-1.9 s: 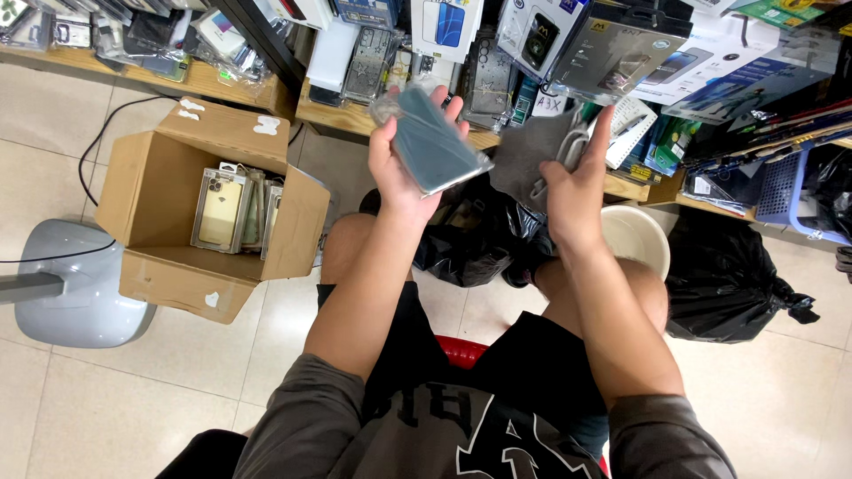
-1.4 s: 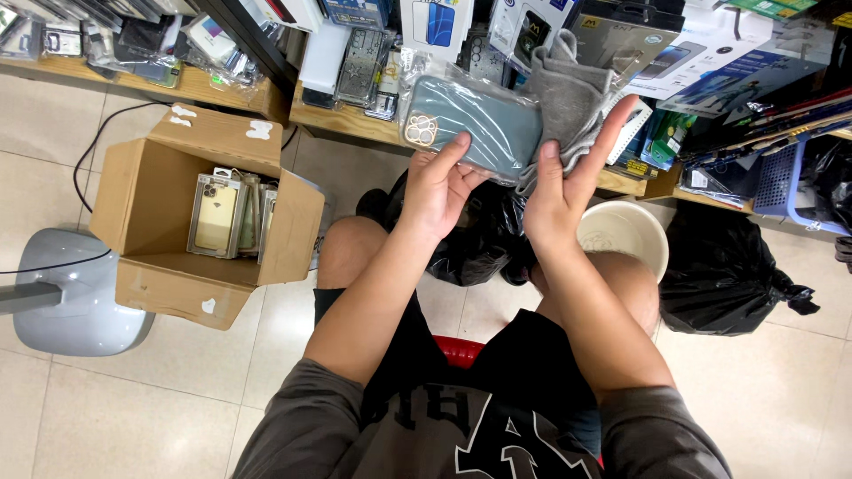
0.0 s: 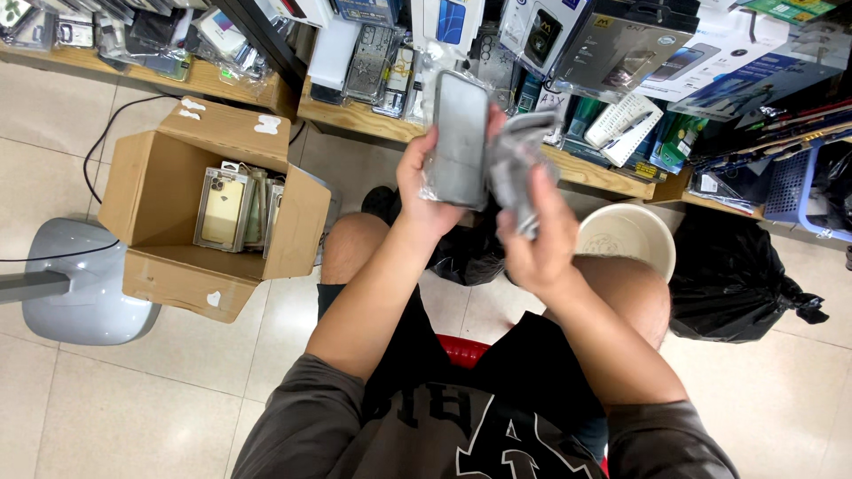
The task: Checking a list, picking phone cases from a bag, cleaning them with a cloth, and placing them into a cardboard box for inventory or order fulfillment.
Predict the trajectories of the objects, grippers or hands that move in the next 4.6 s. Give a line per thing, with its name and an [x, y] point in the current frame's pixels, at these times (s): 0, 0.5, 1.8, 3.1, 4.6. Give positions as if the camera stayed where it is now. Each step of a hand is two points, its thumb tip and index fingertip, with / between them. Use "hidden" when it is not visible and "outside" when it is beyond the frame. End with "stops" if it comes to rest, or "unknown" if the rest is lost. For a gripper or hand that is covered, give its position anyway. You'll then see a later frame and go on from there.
blue phone case in plastic sleeve: [458, 138] [498, 91] [509, 200] [276, 190] hidden
gray cleaning cloth: [519, 160] [490, 159] [538, 118] [534, 146] [497, 185]
white spiral notebook: [622, 128] [622, 128] [622, 128] [622, 128] [628, 144]
left hand: [441, 130]/[471, 119] [473, 150]/[521, 150] [521, 216]/[526, 149] [263, 167]/[257, 158] [505, 178]/[514, 181]
right hand: [505, 216]/[528, 171] [459, 240]/[462, 166] [540, 135]/[533, 113] [570, 119]/[559, 122] [648, 165]/[642, 167]

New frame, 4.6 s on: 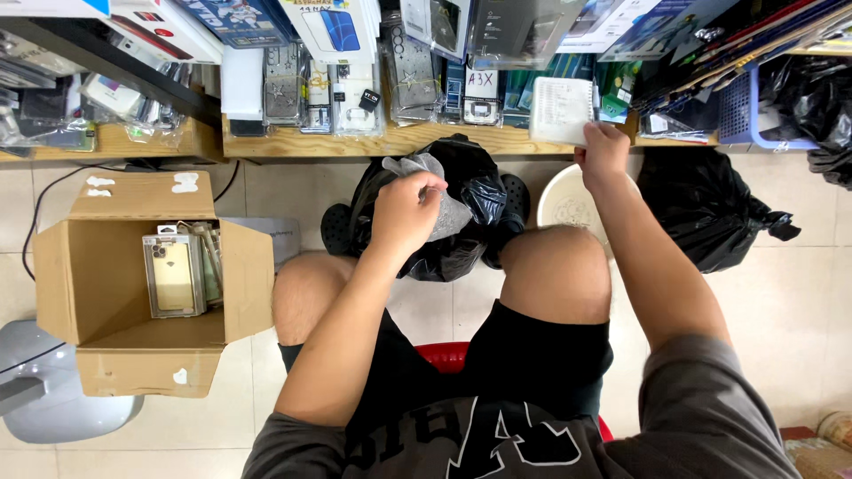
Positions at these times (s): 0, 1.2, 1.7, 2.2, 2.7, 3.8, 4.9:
white spiral notebook: [563, 110] [410, 198] [421, 217] [415, 230] [419, 235] [416, 239] [418, 215]
gray ballpoint pen: hidden [548, 186] [535, 226] [526, 243] [519, 250] [523, 246] [575, 228]
left hand: [438, 189]/[449, 188] [392, 226]/[407, 184] [393, 237]/[412, 193] [398, 241]/[415, 193] [402, 247]/[417, 195] [404, 259]/[417, 198] [403, 239]/[417, 184]
right hand: [589, 125]/[584, 127] [510, 222]/[523, 237] [509, 225]/[487, 204] [448, 224]/[465, 219] [432, 224]/[454, 236] [439, 218]/[457, 239] [528, 165]/[512, 144]

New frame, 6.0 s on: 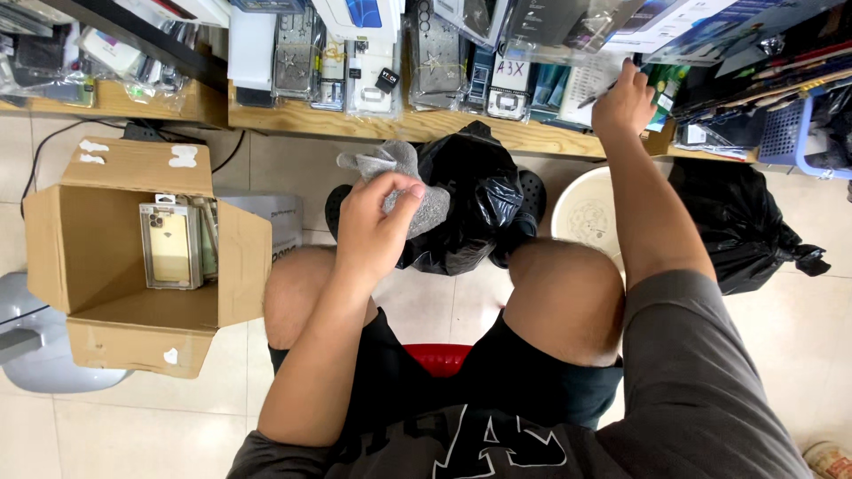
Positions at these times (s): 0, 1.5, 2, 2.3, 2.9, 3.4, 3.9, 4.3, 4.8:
gray cleaning cloth: [403, 186] [538, 112] [530, 121] [567, 125] [585, 336] [574, 413] outside [412, 470] [479, 399]
white spiral notebook: [588, 90] hidden hidden hidden [593, 131] stops
gray ballpoint pen: [599, 94] hidden hidden hidden [602, 155] stops
clear packaged yellow phone case with blue sticker: hidden hidden hidden [452, 199] [466, 304] [442, 411] [422, 383] [395, 379] [377, 416]
left hand: [417, 189]/[421, 197] [403, 214]/[401, 217] [435, 218]/[427, 226] [448, 201]/[437, 202] [440, 367]/[439, 288] [400, 408]/[468, 363] [397, 380]/[448, 328] [358, 416]/[437, 384] [338, 462]/[395, 341]
right hand: [611, 100]/[625, 67] [542, 107]/[554, 93] [540, 99]/[559, 101] [609, 84]/[621, 102] [549, 357]/[571, 342] [573, 429]/[616, 415] outside outside [504, 433]/[492, 396]

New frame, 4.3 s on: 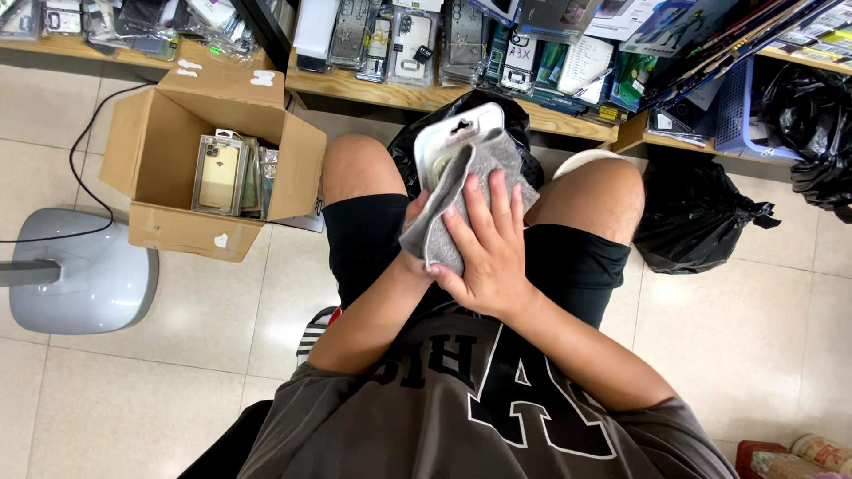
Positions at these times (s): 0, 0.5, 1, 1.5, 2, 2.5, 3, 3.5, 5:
gray cleaning cloth: [473, 197] [507, 227] [506, 200] [509, 195] [572, 143] [492, 182] [500, 224] [536, 182] [459, 136]
clear packaged yellow phone case with blue sticker: [455, 160] [443, 174] [468, 259] [474, 257] [480, 209] [446, 180] [427, 160] [460, 167] [447, 217]
left hand: [424, 190]/[484, 171] [420, 185]/[457, 130] [475, 256]/[497, 181] [487, 243]/[508, 174] [451, 205]/[501, 169] [397, 151]/[435, 142] [388, 152]/[425, 119] [445, 183]/[450, 120] [418, 180]/[467, 150]
right hand: [426, 270]/[442, 207] [527, 252]/[517, 224] [519, 241]/[497, 201] [522, 222]/[513, 196] [589, 168]/[560, 139] [491, 246]/[486, 191] [503, 270]/[499, 230] [552, 216]/[540, 201] [456, 219]/[445, 158]

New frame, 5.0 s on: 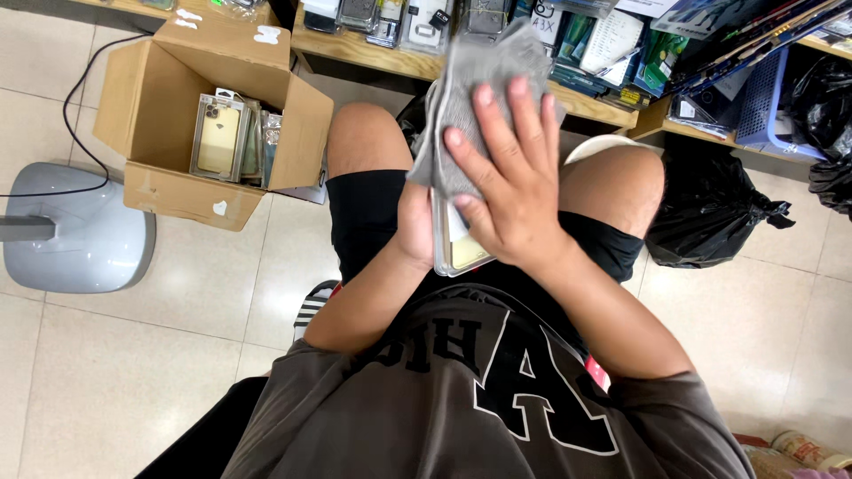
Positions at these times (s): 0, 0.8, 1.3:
gray cleaning cloth: [482, 113] [518, 221] [503, 217]
clear packaged yellow phone case with blue sticker: [459, 200] [430, 148] [422, 140]
left hand: [432, 158]/[485, 128] [369, 123]/[446, 99] [358, 122]/[439, 83]
right hand: [471, 203]/[465, 137] [514, 277]/[517, 242] [504, 268]/[488, 232]

